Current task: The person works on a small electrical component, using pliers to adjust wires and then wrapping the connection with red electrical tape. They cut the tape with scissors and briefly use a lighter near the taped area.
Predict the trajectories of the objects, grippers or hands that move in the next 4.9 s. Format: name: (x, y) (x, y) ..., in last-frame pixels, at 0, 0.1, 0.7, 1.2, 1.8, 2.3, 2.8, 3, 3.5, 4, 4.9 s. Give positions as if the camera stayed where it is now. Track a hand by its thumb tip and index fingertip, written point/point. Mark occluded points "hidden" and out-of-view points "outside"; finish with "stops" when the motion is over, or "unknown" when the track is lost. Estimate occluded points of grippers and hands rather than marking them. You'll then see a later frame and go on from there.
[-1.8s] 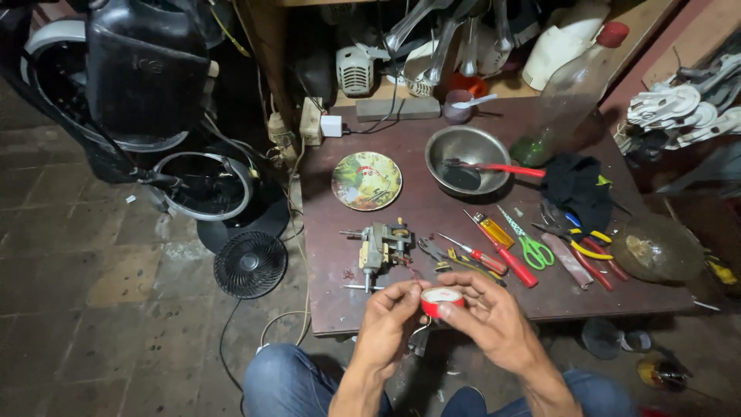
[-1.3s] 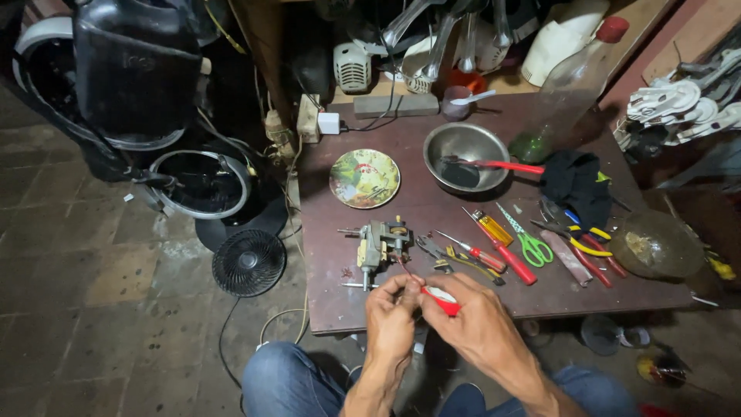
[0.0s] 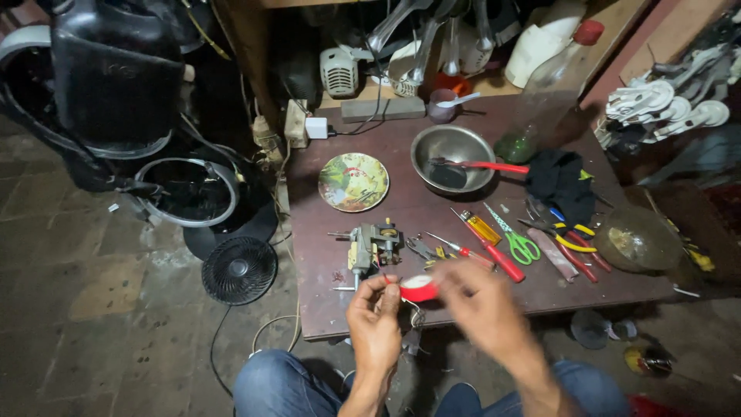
red electrical tape roll: (418, 288) (417, 297) (442, 317) (448, 290) (461, 264) (463, 269) (462, 272) (459, 271) (454, 269) (456, 267) (457, 287)
green-handled scissors: (516, 240) (516, 240) (515, 237) (521, 241) (502, 334) (481, 328) (472, 324) (471, 324) (485, 337) (507, 322) (513, 246)
thin red and white wire: (388, 281) (388, 281) (409, 288) (414, 284) (430, 270) (431, 272) (431, 274) (428, 275) (425, 276) (427, 277) (423, 285)
left hand: (394, 285)/(394, 280) (394, 285)/(395, 280) (421, 301)/(427, 292) (441, 308)/(401, 280) (465, 286)/(442, 260) (466, 291)/(439, 264) (466, 293)/(435, 265) (467, 292)/(437, 268) (463, 288)/(433, 269) (459, 287)/(433, 272) (438, 295)/(404, 278)
right hand: (437, 279)/(436, 269) (493, 252)/(492, 247) (541, 257)/(533, 251) (540, 264)/(535, 234) (514, 366)/(509, 333) (491, 353)/(486, 323) (477, 347)/(478, 316) (477, 348)/(475, 316) (497, 361)/(486, 332) (521, 349)/(513, 321) (474, 277)/(469, 243)

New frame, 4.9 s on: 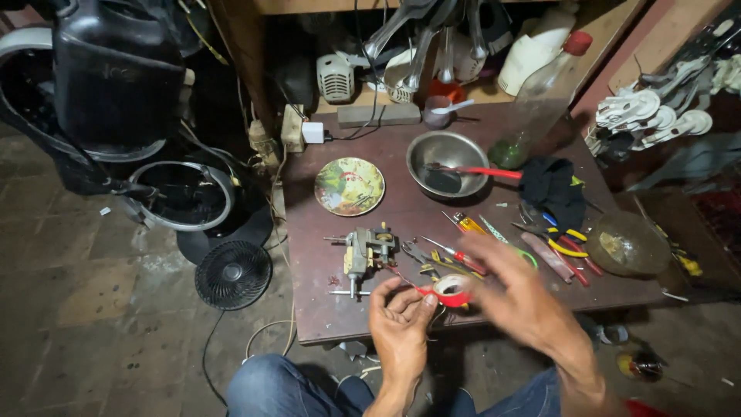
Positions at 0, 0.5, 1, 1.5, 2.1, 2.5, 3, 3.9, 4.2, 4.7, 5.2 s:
red electrical tape roll: (452, 291) (436, 300) (429, 299) (436, 292) (506, 270) (435, 226) (345, 187) stops
yellow lighter: (470, 225) (470, 225) (470, 225) (470, 225) (470, 225) (470, 225) (470, 225) (412, 314) (389, 324) (400, 353) (380, 356)
thin red and white wire: (418, 290) (411, 287) (405, 283) (403, 276) (399, 287) (372, 303) (370, 307) (363, 330) (365, 329) (355, 322) (349, 328)
left hand: (433, 299)/(399, 283) (418, 299)/(414, 287) (412, 285)/(412, 290) (410, 281)/(416, 288) (406, 284)/(402, 285) (375, 306)/(374, 301) (361, 311)/(366, 303) (362, 348)/(371, 347) (360, 344)/(370, 350) (350, 345)/(362, 334) (341, 351)/(345, 339)
right hand: (469, 281)/(463, 247) (426, 302)/(419, 290) (422, 295)/(426, 293) (428, 282)/(433, 288) (491, 261)/(497, 248) (414, 222)/(417, 201) (368, 196)/(372, 193) (388, 316)/(390, 311) (364, 331)/(370, 332) (391, 329)/(379, 320) (370, 334)/(370, 332)

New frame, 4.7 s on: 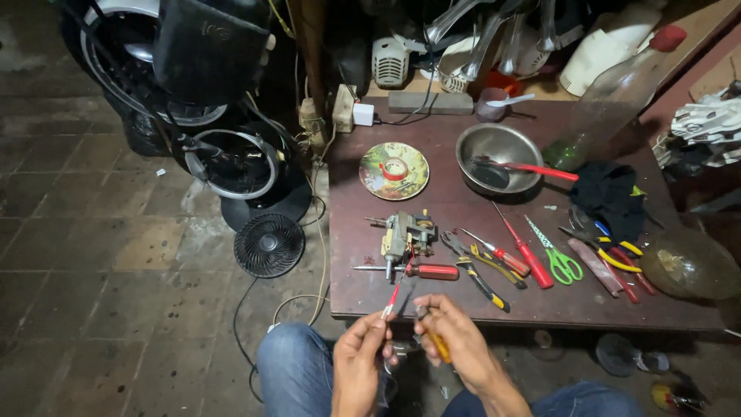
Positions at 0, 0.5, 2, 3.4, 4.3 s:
yellow lighter: (435, 337) (414, 337) (427, 308) (433, 286) (509, 250)
thin red and white wire: (391, 302) (388, 305) (388, 305) (407, 306) (429, 319)
left hand: (384, 323)/(396, 315) (379, 326)/(383, 315) (381, 324)/(383, 315) (398, 309)/(411, 320) (440, 354)/(452, 358)
right hand: (427, 314)/(415, 304) (404, 316)/(404, 313) (407, 310)/(405, 298) (410, 281)/(404, 291) (498, 249)/(513, 243)

